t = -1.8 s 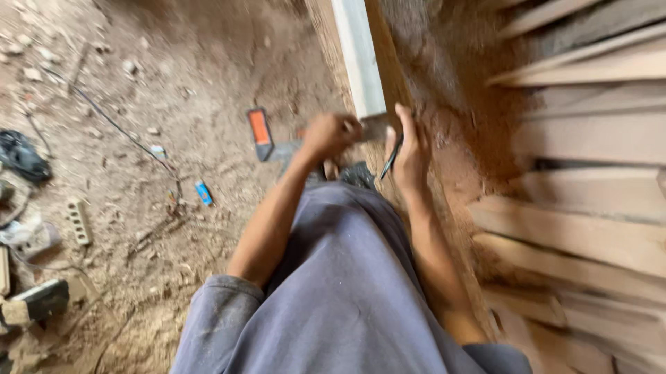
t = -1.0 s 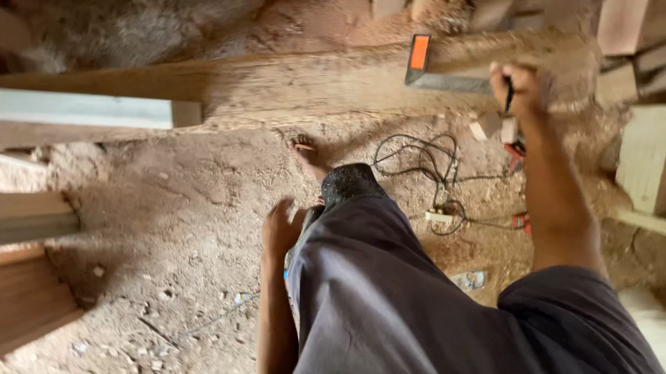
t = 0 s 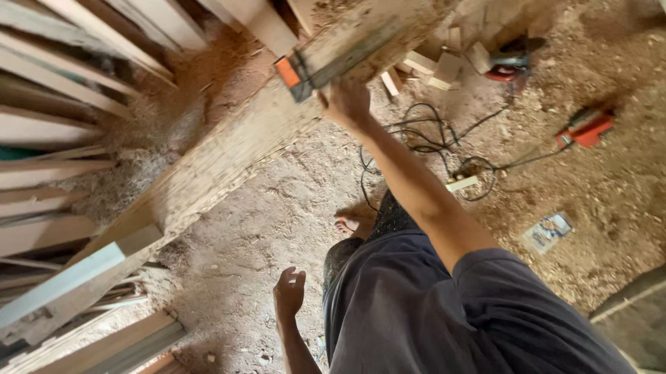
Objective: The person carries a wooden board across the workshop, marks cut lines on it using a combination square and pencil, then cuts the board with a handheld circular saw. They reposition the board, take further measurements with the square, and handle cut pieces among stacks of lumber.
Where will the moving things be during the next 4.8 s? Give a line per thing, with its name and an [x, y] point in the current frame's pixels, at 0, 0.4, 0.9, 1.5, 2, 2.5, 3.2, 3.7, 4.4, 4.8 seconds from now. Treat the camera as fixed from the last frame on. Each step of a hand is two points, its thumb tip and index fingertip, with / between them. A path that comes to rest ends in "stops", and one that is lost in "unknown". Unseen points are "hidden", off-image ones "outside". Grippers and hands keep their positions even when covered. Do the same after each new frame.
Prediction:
T-shaped saw guide with metal rod and wooden strip: hidden hidden hidden hidden hidden hidden [523, 124] [477, 176] [495, 176] [433, 178]
left hand: [303, 271]/[293, 266] [366, 222]/[358, 214] [364, 169]/[357, 155] [506, 122]/[499, 116] [551, 96]/[532, 101] [576, 86]/[552, 89] [528, 115]/[536, 119] [484, 175]/[491, 175] [507, 169]/[499, 170] [452, 175]/[436, 174]
right hand: [304, 85]/[326, 81] [462, 187]/[472, 190] [488, 217]/[484, 222] outside outside outside [589, 110]/[571, 120] [484, 112]/[481, 107] [503, 68]/[483, 62] [479, 104]/[446, 102]

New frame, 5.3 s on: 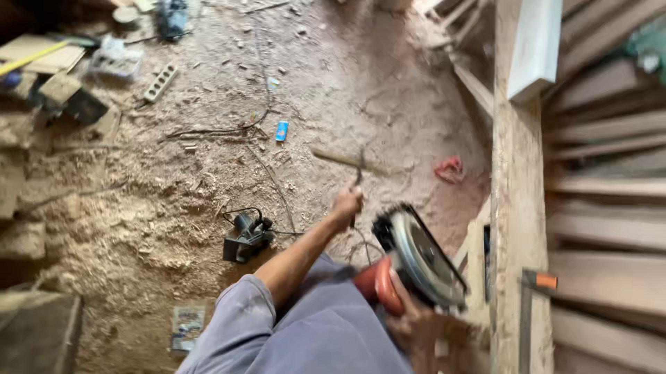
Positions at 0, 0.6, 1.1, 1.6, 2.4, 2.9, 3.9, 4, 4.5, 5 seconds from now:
T-shaped saw guide with metal rod and wooden strip: [359, 164] [414, 67] [474, 99] [486, 54] [496, 29] [475, 28] [499, 31] [498, 33] [506, 46] [487, 43]
red and silver circular saw: [414, 265] [422, 224] [445, 204] [458, 157] [457, 131] [456, 119] [456, 132] [454, 137] [460, 150] [456, 138]
left hand: [365, 184]/[363, 168] [413, 100]/[417, 82] [462, 128]/[470, 124] [489, 61]/[475, 65] [468, 41]/[473, 36] [432, 93]/[429, 87] [433, 70]/[427, 95] [457, 48]/[455, 57] [489, 60]/[489, 62] [474, 57]/[474, 58]
right hand: [385, 305]/[393, 276] [446, 267]/[436, 235] [466, 242]/[461, 206] [463, 164]/[463, 127] [456, 122]/[458, 89] [469, 124]/[459, 92] [470, 134]/[465, 100] [468, 140]/[462, 105] [476, 142]/[474, 105] [472, 129]/[465, 93]

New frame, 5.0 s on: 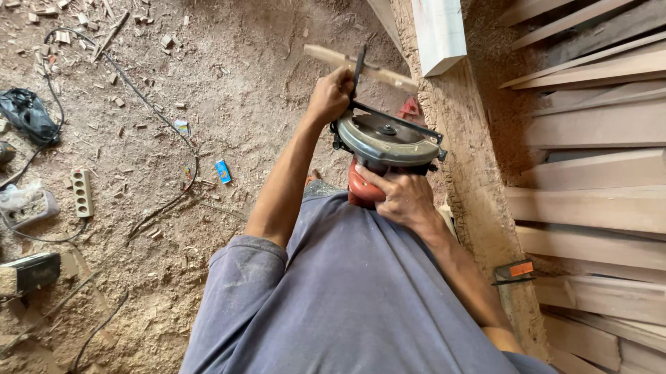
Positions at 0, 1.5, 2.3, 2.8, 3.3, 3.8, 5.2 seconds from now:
T-shaped saw guide with metal rod and wooden strip: [360, 69] [357, 71] [376, 79] [454, 56] [505, 15] outside outside
red and silver circular saw: [386, 146] [386, 148] [390, 144] [420, 140] [467, 89] [436, 0] outside
left hand: [355, 79]/[356, 78] [364, 73]/[363, 85] [332, 132]/[338, 129] [371, 101]/[372, 99] [414, 60]/[410, 59] outside outside
right hand: [384, 197]/[359, 166] [387, 200]/[358, 167] [373, 191]/[362, 158] [399, 168]/[406, 143] [469, 93]/[494, 53] outside outside

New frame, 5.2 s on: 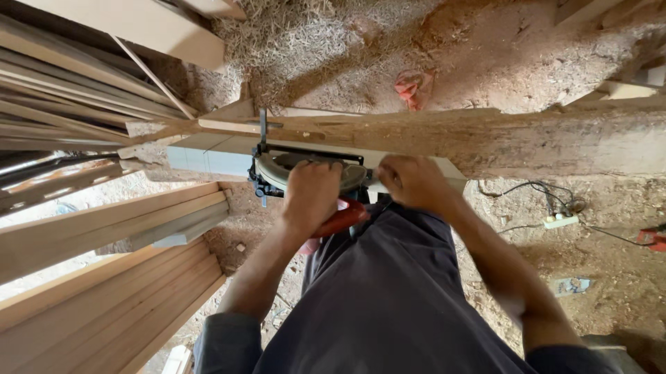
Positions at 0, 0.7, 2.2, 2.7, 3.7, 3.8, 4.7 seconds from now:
T-shaped saw guide with metal rod and wooden strip: [263, 127] [262, 127] [261, 129] [257, 132] [257, 127] [256, 129] [250, 139]
red and silver circular saw: [310, 182] [311, 183] [308, 185] [303, 190] [299, 185] stops
left hand: [332, 192]/[336, 175] [334, 199]/[336, 185] [338, 185]/[337, 178] [344, 182]/[339, 179] [349, 222]/[345, 186] [349, 221]/[347, 187] [327, 220]/[340, 207]
right hand: [378, 173]/[383, 173] [362, 178]/[372, 197] [363, 173]/[373, 190] [363, 207]/[353, 156] [354, 216]/[341, 173] [354, 216]/[341, 174] [351, 201]/[351, 190]

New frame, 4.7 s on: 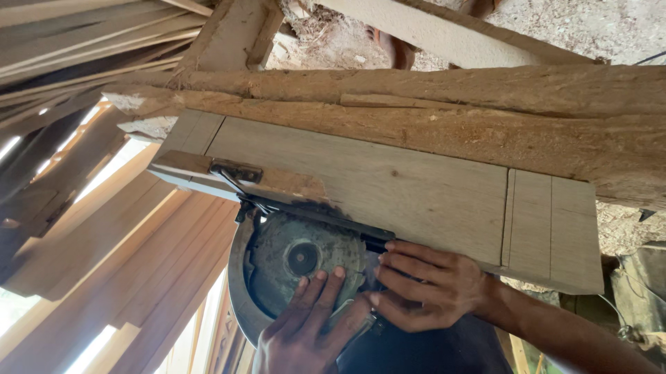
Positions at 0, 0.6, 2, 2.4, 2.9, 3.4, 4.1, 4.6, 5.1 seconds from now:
T-shaped saw guide with metal rod and wooden strip: [234, 175] [236, 174] [236, 174] [237, 173] [237, 174] [237, 173] [237, 177] [231, 198] [235, 181]
red and silver circular saw: [302, 268] [304, 270] [305, 268] [305, 268] [304, 268] [302, 269] [305, 270] [308, 269] [312, 247]
left hand: [343, 316]/[364, 291] [369, 314]/[367, 289] [371, 309]/[369, 287] [360, 320]/[369, 293] [352, 319]/[370, 290] [354, 322]/[370, 289] [358, 327]/[374, 287] [356, 312]/[380, 276] [378, 294]/[390, 272]
right hand: [380, 294]/[376, 296] [375, 304]/[383, 285] [382, 295]/[382, 283] [390, 307]/[388, 293] [375, 341]/[393, 310] [362, 338]/[387, 327] [376, 320]/[388, 308] [381, 287]/[388, 276] [405, 285]/[406, 266]

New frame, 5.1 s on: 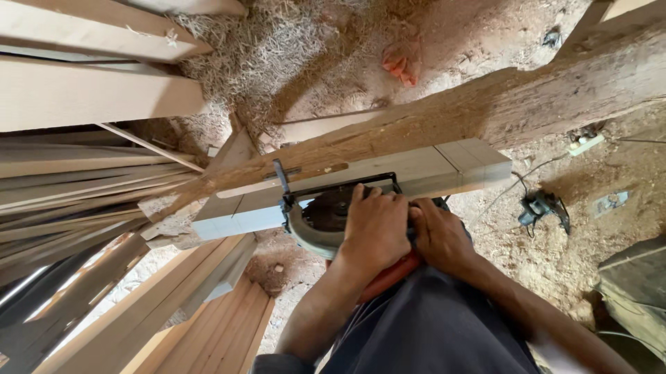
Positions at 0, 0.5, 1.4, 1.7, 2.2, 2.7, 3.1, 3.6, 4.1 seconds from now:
T-shaped saw guide with metal rod and wooden strip: [281, 177] [284, 175] [286, 175] [401, 153] [506, 151] [480, 152] [472, 154] [467, 155] [464, 155]
red and silver circular saw: [341, 220] [343, 216] [347, 211] [467, 204] [569, 187] [547, 184] [537, 189] stops
left hand: [401, 229]/[401, 209] [405, 223]/[399, 196] [305, 235]/[303, 226] [391, 225]/[387, 216] [476, 222]/[466, 203] [469, 211]/[471, 209] [462, 215]/[465, 211] [459, 216]/[463, 213] [453, 215]/[457, 212]
right hand: [414, 210]/[409, 203] [415, 202]/[417, 209] [375, 285]/[341, 268] [515, 282]/[498, 268] [621, 253]/[612, 233] [601, 250]/[576, 232] [599, 259]/[573, 234] [597, 257]/[567, 234] [595, 255]/[566, 234]

